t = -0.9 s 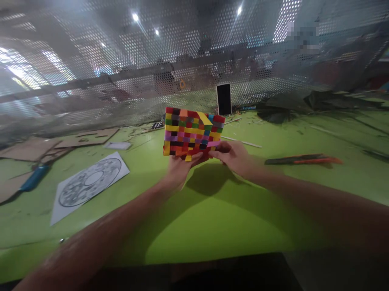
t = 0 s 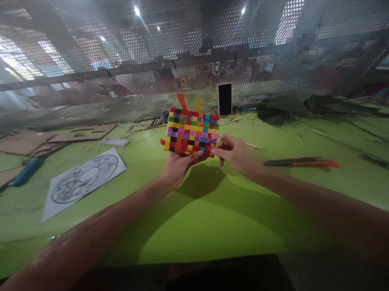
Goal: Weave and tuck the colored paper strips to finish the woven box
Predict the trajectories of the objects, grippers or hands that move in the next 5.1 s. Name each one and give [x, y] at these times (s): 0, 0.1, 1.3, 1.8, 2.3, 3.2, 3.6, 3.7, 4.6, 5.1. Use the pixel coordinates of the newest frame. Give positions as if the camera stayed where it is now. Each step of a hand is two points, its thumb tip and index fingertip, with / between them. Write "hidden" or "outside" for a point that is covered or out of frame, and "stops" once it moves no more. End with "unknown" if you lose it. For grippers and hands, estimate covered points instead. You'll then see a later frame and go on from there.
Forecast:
multicolored woven paper box: [191, 132] [192, 131] [196, 130] [196, 130] [196, 132] [196, 133] [193, 133] [194, 129] [207, 146] [208, 145]
left hand: [204, 152]/[197, 139] [205, 152]/[198, 138] [205, 150]/[201, 148] [202, 150]/[199, 147] [206, 154]/[201, 148] [206, 154]/[204, 147] [203, 155]/[201, 149] [202, 153]/[201, 150] [217, 172]/[211, 170] [217, 172]/[212, 168]
right hand: [211, 150]/[218, 153] [210, 152]/[218, 155] [214, 154]/[214, 159] [212, 155]/[213, 159] [211, 156]/[208, 161] [216, 152]/[212, 155] [213, 156]/[208, 153] [212, 157]/[207, 152] [208, 161]/[206, 162] [210, 156]/[204, 160]

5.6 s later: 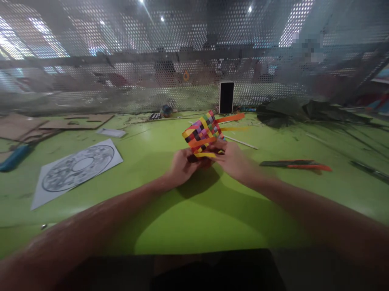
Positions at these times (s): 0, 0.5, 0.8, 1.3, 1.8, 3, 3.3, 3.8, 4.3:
multicolored woven paper box: [203, 137] [208, 137] [210, 137] [209, 137] [211, 141] [216, 151] [215, 152] [213, 140] [207, 147]
left hand: [212, 163]/[207, 162] [209, 163]/[210, 161] [210, 164]/[212, 162] [211, 163]/[209, 161] [207, 156]/[208, 146] [205, 154]/[203, 151] [206, 154]/[201, 153] [200, 152]/[204, 130] [202, 153]/[207, 149]
right hand: [205, 155]/[203, 155] [209, 161]/[206, 156] [213, 160]/[208, 157] [206, 153]/[202, 150] [213, 146]/[206, 143] [217, 139]/[218, 130] [216, 140]/[216, 131] [223, 132]/[214, 134] [210, 144]/[201, 143]

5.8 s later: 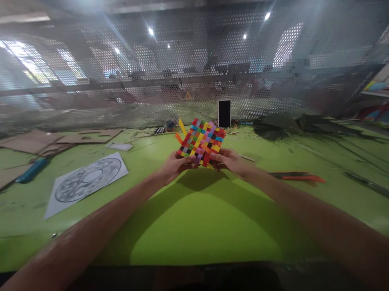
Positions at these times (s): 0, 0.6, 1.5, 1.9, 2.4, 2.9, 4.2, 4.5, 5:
multicolored woven paper box: [201, 143] [198, 141] [202, 147] [203, 148] [199, 150] stops
left hand: [196, 158]/[195, 156] [201, 160]/[198, 153] [206, 172]/[204, 163] [204, 174]/[206, 164] [201, 163]/[198, 157] [201, 164]/[199, 158] [195, 161]/[193, 156] [197, 160]/[194, 156] [200, 162]/[196, 157]
right hand: [207, 154]/[208, 157] [204, 155]/[207, 159] [204, 160]/[210, 168] [207, 165]/[213, 167] [208, 158]/[212, 151] [207, 161]/[212, 164] [212, 152]/[219, 160] [212, 157]/[216, 163] [212, 157]/[215, 163]

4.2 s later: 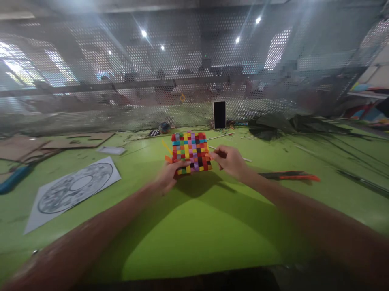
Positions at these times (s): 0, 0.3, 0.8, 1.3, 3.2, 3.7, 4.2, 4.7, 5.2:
left hand: [191, 162]/[189, 158] [194, 162]/[190, 157] [197, 163]/[193, 159] [201, 168]/[198, 161] [200, 170]/[198, 162] [202, 171]/[198, 166] [204, 174]/[195, 171] [204, 177]/[200, 170] [192, 159]/[190, 154]
right hand: [209, 153]/[216, 160] [209, 158]/[213, 164] [209, 158]/[212, 164] [206, 162]/[211, 168] [202, 164]/[199, 166] [202, 165]/[202, 167] [205, 169]/[207, 169] [204, 169]/[205, 169] [209, 161]/[220, 167]

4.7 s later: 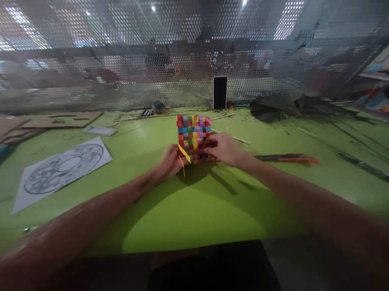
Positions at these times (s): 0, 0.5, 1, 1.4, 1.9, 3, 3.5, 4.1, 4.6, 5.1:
multicolored woven paper box: [194, 137] [184, 127] [191, 132] [191, 131] [192, 131] [203, 153] [187, 124] [196, 126] [193, 141] [191, 141]
left hand: [202, 159]/[197, 152] [189, 140]/[187, 135] [195, 144]/[192, 137] [196, 144]/[196, 139] [194, 142]/[193, 138] [192, 157]/[197, 146] [186, 133]/[180, 127] [174, 148]/[189, 131] [197, 142]/[197, 138] [195, 142]/[192, 137]
right hand: [202, 151]/[203, 151] [207, 143]/[219, 149] [202, 141]/[206, 143] [202, 143]/[207, 145] [213, 140]/[215, 128] [210, 128]/[212, 139] [202, 143]/[200, 142] [205, 134]/[209, 138] [202, 140]/[208, 140] [204, 141]/[204, 141]

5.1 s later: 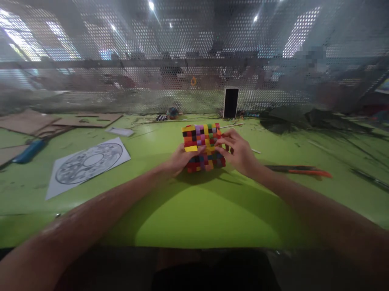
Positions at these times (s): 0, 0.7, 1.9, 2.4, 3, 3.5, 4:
multicolored woven paper box: [203, 147] [200, 145] [203, 147] [203, 148] [205, 148] [203, 149] [201, 165]
left hand: [208, 148]/[204, 144] [204, 150]/[200, 144] [207, 154]/[202, 141] [205, 153]/[205, 143] [207, 153]/[207, 148] [208, 154]/[206, 146] [205, 164]/[207, 157]
right hand: [216, 148]/[215, 148] [226, 139]/[223, 138] [217, 145]/[226, 140] [214, 148]/[223, 142] [216, 150]/[219, 149] [217, 150]/[209, 150] [212, 160]/[203, 159]

